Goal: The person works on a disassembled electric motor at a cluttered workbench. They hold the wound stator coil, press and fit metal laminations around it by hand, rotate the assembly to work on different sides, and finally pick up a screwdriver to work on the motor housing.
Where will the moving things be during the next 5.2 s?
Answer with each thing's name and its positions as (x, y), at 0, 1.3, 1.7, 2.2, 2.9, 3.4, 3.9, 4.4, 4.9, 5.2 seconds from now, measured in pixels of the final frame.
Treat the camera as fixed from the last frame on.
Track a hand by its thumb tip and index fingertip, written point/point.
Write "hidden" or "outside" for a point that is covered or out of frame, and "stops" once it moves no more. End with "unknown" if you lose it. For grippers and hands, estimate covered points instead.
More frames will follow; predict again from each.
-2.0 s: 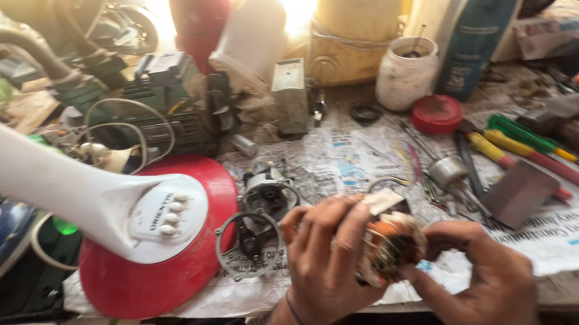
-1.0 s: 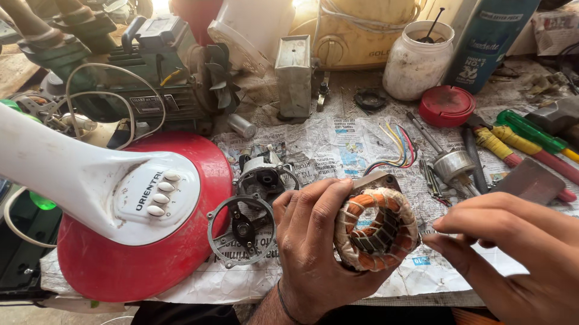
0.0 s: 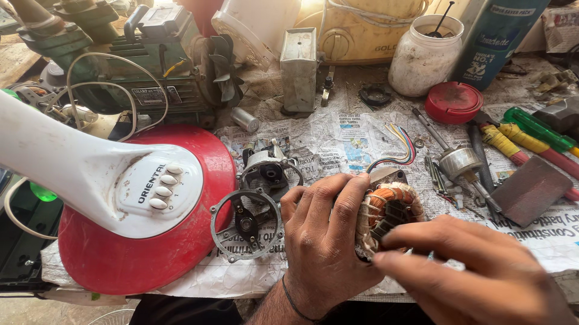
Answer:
copper-wound motor stator with colored wires: (387, 212) (386, 217) (374, 205) (378, 204) (403, 242) (375, 209) (400, 197) (388, 198) stops
left hand: (400, 240)/(361, 174) (411, 240)/(358, 188) (382, 223)/(327, 175) (395, 226)/(349, 181) (376, 231)/(370, 233) (367, 203)/(337, 173) (400, 191)/(361, 117) (396, 222)/(382, 146) (398, 227)/(377, 139) (396, 224)/(367, 134)
right hand: (395, 283)/(380, 258) (394, 263)/(410, 223) (351, 301)/(340, 253) (387, 297)/(388, 258) (459, 264)/(463, 249) (439, 257)/(428, 227) (446, 215)/(453, 176) (452, 236)/(450, 207) (481, 225)/(489, 198) (442, 220)/(443, 205)

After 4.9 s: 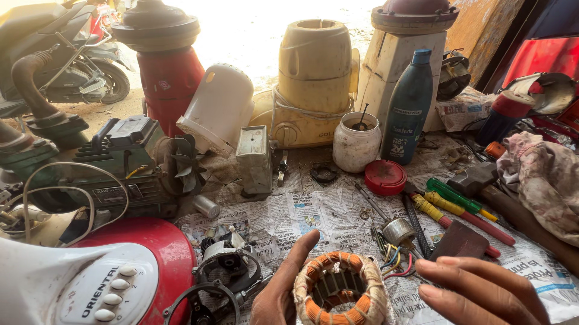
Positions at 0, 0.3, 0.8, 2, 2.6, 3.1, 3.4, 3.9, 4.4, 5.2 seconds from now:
copper-wound motor stator with colored wires: (339, 291) (341, 292) (342, 292) (375, 307) (374, 308) (365, 306) (378, 307) (401, 309) (402, 318) (384, 313)
left hand: (359, 324)/(328, 232) (356, 322)/(319, 227) (346, 305)/(293, 223) outside/(336, 250) outside/(336, 279) (345, 324)/(327, 266) (360, 321)/(340, 283) outside/(358, 309) outside/(364, 323) outside
right hand: (431, 316)/(431, 287) (393, 318)/(391, 303) outside/(388, 298) outside/(414, 295) outside/(407, 267) outside/(398, 273) outside/(411, 279) outside/(437, 294) outside/(441, 282) (463, 318)/(439, 285)

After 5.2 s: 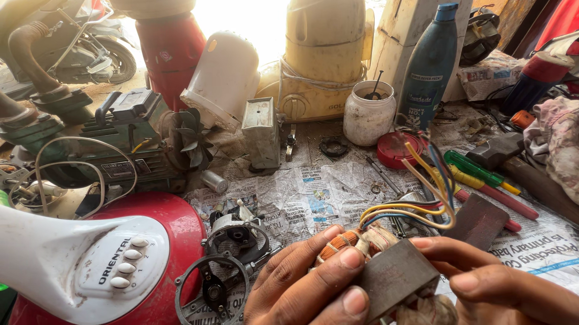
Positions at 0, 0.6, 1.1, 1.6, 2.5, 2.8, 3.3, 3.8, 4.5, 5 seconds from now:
copper-wound motor stator with colored wires: (391, 278) (390, 279) (389, 276) (356, 277) (376, 297) (380, 305) (384, 303) (377, 283) stops
left hand: (359, 299)/(361, 290) (353, 302)/(357, 287) (354, 291)/(340, 266) (348, 274)/(326, 223) (378, 304)/(365, 251) (375, 293)/(374, 260) (373, 293)/(378, 260) (354, 284)/(353, 242) (359, 285)/(355, 242) (362, 284)/(359, 242)
right hand: (473, 285)/(449, 253) (473, 292)/(471, 278) (483, 285)/(469, 281) outside/(465, 288) (404, 304)/(391, 261) (401, 295)/(394, 269) (399, 284)/(398, 260) (400, 274)/(412, 235) (398, 277)/(399, 241) (392, 279)/(398, 235)

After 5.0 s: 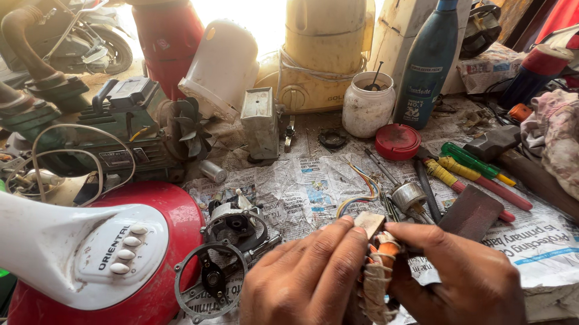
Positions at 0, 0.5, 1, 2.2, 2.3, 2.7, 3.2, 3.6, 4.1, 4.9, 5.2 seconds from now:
copper-wound motor stator with colored wires: (375, 265) (357, 268) (351, 274) (372, 257) (376, 255) (386, 257) (384, 258) (378, 255) (367, 248) (366, 251) (360, 259)
left hand: (358, 264)/(356, 225) (336, 264)/(329, 220) (351, 293)/(320, 217) (364, 269)/(357, 237) (363, 274)/(364, 247) (381, 278)/(380, 255) (378, 276)/(378, 253) (364, 273)/(362, 244) (357, 259)/(353, 234) (349, 263)/(347, 237) (367, 282)/(335, 233)
right hand: (387, 263)/(393, 221) (413, 261)/(407, 207) (419, 268)/(421, 214) (386, 271)/(395, 217) (389, 272)/(387, 218) (407, 260)/(389, 231) (399, 254)/(382, 227) (401, 259)/(381, 230) (392, 261)/(374, 228) (375, 266)/(367, 226) (402, 283)/(408, 213)

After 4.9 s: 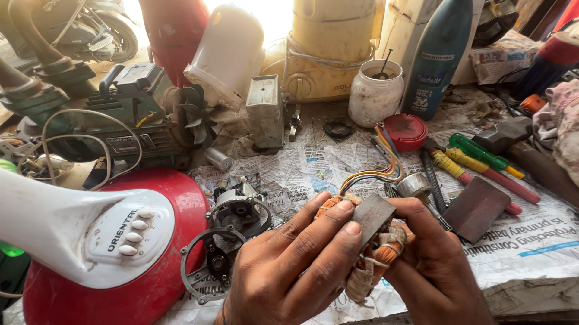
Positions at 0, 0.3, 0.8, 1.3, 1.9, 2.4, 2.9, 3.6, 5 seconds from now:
copper-wound motor stator with colored wires: (366, 237) (361, 242) (357, 242) (348, 238) (347, 240) (344, 239) (348, 245) (345, 256) (357, 239)
left hand: (350, 247)/(348, 220) (367, 265)/(336, 216) (370, 270)/(331, 210) (358, 272)/(331, 203) (356, 272)/(333, 201) (385, 297)/(334, 186) (386, 290)/(346, 204) (372, 292)/(347, 216) (369, 306)/(355, 206)
right hand: (376, 252)/(369, 213) (401, 267)/(410, 200) (378, 271)/(373, 257) (381, 266)/(369, 253) (387, 272)/(359, 250) (374, 270)/(369, 242) (368, 288)/(363, 258) (382, 290)/(383, 277) (378, 275)/(372, 251)

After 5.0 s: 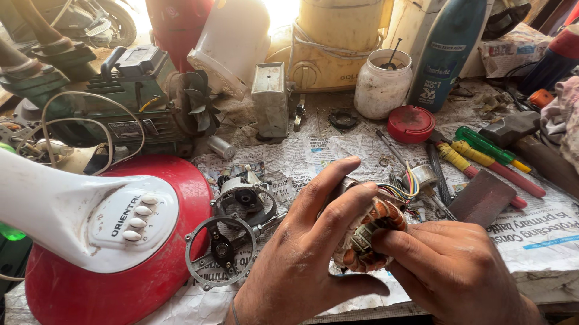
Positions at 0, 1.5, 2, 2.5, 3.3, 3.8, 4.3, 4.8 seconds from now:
copper-wound motor stator with colored wires: (366, 226) (367, 209) (367, 218) (369, 221) (357, 230) (362, 227) (360, 226) (364, 243)
left hand: (378, 292)/(370, 190) (392, 258)/(363, 176) (380, 274)/(374, 189) (387, 273)/(371, 188) (367, 277)/(361, 185) (357, 268)/(374, 191) (360, 260)/(372, 189) (369, 269)/(380, 186)
right hand: (385, 263)/(380, 238) (392, 249)/(388, 225) (385, 260)/(384, 229) (387, 258)/(387, 238) (390, 256)/(418, 198) (389, 253)/(396, 197) (382, 250)/(391, 198) (374, 275)/(374, 204)

